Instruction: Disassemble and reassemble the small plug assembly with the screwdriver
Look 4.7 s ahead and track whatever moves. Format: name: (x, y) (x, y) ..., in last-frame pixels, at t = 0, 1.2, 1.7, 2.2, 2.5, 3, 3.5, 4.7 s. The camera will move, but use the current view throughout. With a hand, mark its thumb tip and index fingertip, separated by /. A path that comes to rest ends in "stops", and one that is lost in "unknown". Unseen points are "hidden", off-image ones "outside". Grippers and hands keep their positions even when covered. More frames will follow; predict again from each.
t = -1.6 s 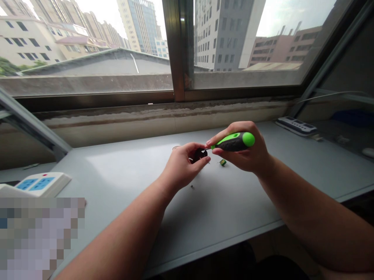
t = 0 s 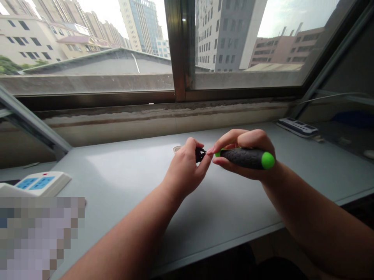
green and black screwdriver: (234, 156) (252, 221) (266, 218) (263, 215) (273, 160) (294, 131) (285, 134) (286, 133)
black plug housing base: (200, 155) (211, 162) (215, 166) (216, 168) (211, 161) (207, 160) (210, 161) (215, 168)
left hand: (209, 155)/(203, 152) (216, 162)/(215, 160) (219, 168)/(219, 167) (219, 172)/(215, 172) (221, 171)/(215, 160) (214, 165)/(211, 155) (218, 166)/(215, 157) (223, 173)/(221, 164)
right hand: (216, 171)/(242, 160) (219, 216)/(244, 216) (223, 223)/(263, 210) (225, 207)/(256, 211) (247, 175)/(267, 169) (292, 128)/(302, 127) (277, 139)/(287, 135) (261, 127)/(278, 134)

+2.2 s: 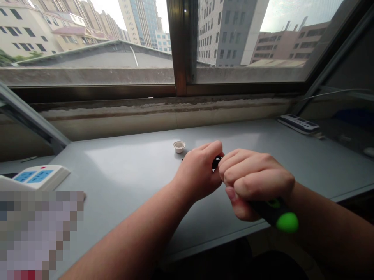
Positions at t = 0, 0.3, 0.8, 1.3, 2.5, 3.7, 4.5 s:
green and black screwdriver: (266, 208) (277, 152) (300, 124) (291, 126) (294, 124) (237, 122) (239, 122)
black plug housing base: (216, 163) (212, 156) (207, 155) (210, 156) (216, 163) (208, 156) (208, 152)
left hand: (219, 166)/(215, 166) (221, 166)/(215, 155) (214, 161)/(212, 150) (218, 161)/(216, 152) (223, 168)/(221, 159) (223, 160)/(217, 150) (214, 144)/(215, 144)
right hand: (226, 200)/(259, 204) (250, 168)/(270, 163) (299, 120)/(307, 120) (282, 131)/(292, 128) (266, 119)/(282, 127) (226, 125)/(230, 121) (227, 132)/(231, 127)

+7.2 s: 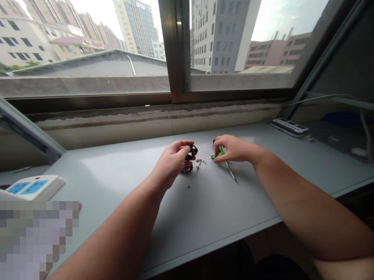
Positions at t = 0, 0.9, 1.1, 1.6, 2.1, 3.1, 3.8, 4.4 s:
black plug housing base: (191, 152) (187, 151) (189, 152) (196, 157) (197, 158) (191, 154) (195, 154) (197, 155)
small green plug insert: (213, 157) (213, 157) (213, 157) (213, 157) (213, 157) (207, 151) (204, 146) (203, 149)
left hand: (190, 146)/(194, 145) (189, 146)/(190, 142) (190, 148)/(192, 144) (197, 152)/(202, 149) (201, 155)/(205, 151) (197, 153)/(196, 147) (206, 154)/(203, 149) (201, 154)/(204, 147)
right hand: (215, 161)/(218, 158) (205, 160)/(204, 160) (210, 151)/(211, 151) (206, 150)/(203, 148) (203, 156)/(202, 156) (210, 154)/(207, 151) (208, 152)/(206, 149) (205, 155)/(203, 149)

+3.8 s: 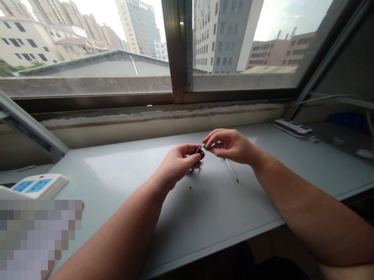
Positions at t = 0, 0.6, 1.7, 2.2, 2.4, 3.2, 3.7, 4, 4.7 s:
black plug housing base: (198, 154) (199, 154) (201, 152) (204, 152) (204, 154) (204, 157) (184, 140) (187, 143) (190, 146)
small green plug insert: (206, 146) (205, 149) (206, 146) (208, 145) (207, 147) hidden hidden hidden (184, 147)
metal plug prong: (200, 162) (200, 162) (200, 162) (200, 162) (200, 162) (200, 162) (200, 162) (199, 162) (201, 148)
left hand: (209, 154)/(205, 149) (203, 154)/(206, 147) (203, 149)/(204, 143) (205, 152)/(207, 143) (209, 151)/(206, 147) (208, 149)/(202, 150) (182, 138)/(176, 135) (185, 142)/(187, 138) (199, 150)/(191, 144)
right hand: (210, 152)/(208, 149) (208, 155)/(205, 149) (208, 152)/(205, 144) (209, 150)/(206, 143) (208, 152)/(206, 145) (205, 155)/(206, 142) (204, 162)/(197, 161) (202, 162)/(198, 163) (203, 150)/(200, 146)

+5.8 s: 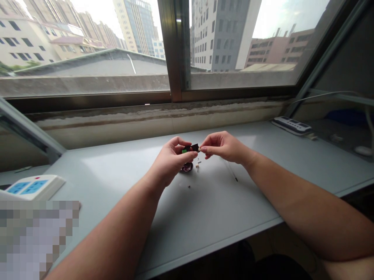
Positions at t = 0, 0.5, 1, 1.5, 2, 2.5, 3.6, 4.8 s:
black plug housing base: (191, 149) (193, 149) (193, 149) (187, 150) (179, 144) (183, 145) (188, 150) (186, 149)
small green plug insert: (185, 151) (187, 151) (186, 150) (181, 152) (179, 149) (176, 147) (183, 151) (181, 150)
metal plug prong: (200, 149) (202, 150) (201, 150) (197, 148) (191, 144) (194, 145) hidden (201, 145)
metal plug prong: (198, 167) (198, 167) (198, 167) (198, 167) (197, 166) (208, 143) (201, 149) (202, 150)
left hand: (202, 153)/(190, 147) (203, 154)/(193, 148) (203, 153)/(193, 146) (203, 149)/(188, 149) (194, 144)/(186, 140) (197, 147)/(190, 142) (205, 154)/(199, 147) (202, 147)/(197, 145)
right hand: (199, 153)/(202, 151) (200, 154)/(204, 153) (200, 153)/(206, 153) (199, 154)/(203, 149) (197, 172)/(198, 168) (210, 149)/(207, 144) (205, 149)/(201, 151) (200, 150)/(206, 155)

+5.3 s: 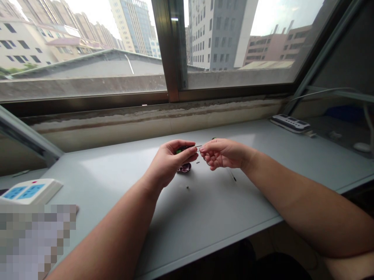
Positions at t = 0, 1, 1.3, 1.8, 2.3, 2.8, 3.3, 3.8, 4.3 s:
black plug housing base: (183, 149) (185, 149) (183, 149) (181, 148) (183, 148) (182, 149) (178, 145) (175, 147) (184, 153)
black plug housing cover: (184, 168) (184, 168) (184, 168) (184, 168) (184, 168) (184, 168) (184, 168) (200, 157) (215, 135)
metal plug prong: (198, 145) (199, 146) (197, 145) (195, 144) (191, 143) (193, 144) (187, 141) (184, 139) (194, 145)
metal plug prong: (199, 151) (200, 151) (198, 151) (196, 148) (191, 148) (194, 149) (188, 145) (186, 143) (195, 149)
left hand: (200, 148)/(194, 145) (201, 149)/(194, 146) (199, 148)/(193, 145) (196, 146)/(192, 143) (189, 148)/(190, 141) (195, 153)/(192, 143) (188, 147)/(185, 138) (173, 135)/(178, 138) (182, 140)/(189, 144)
right hand: (199, 152)/(203, 156) (200, 152)/(205, 154) (203, 146)/(202, 153) (202, 144)/(204, 148) (200, 163)/(195, 162) (202, 160)/(199, 157) (193, 171)/(186, 160) (206, 157)/(204, 158) (213, 135)/(213, 131)

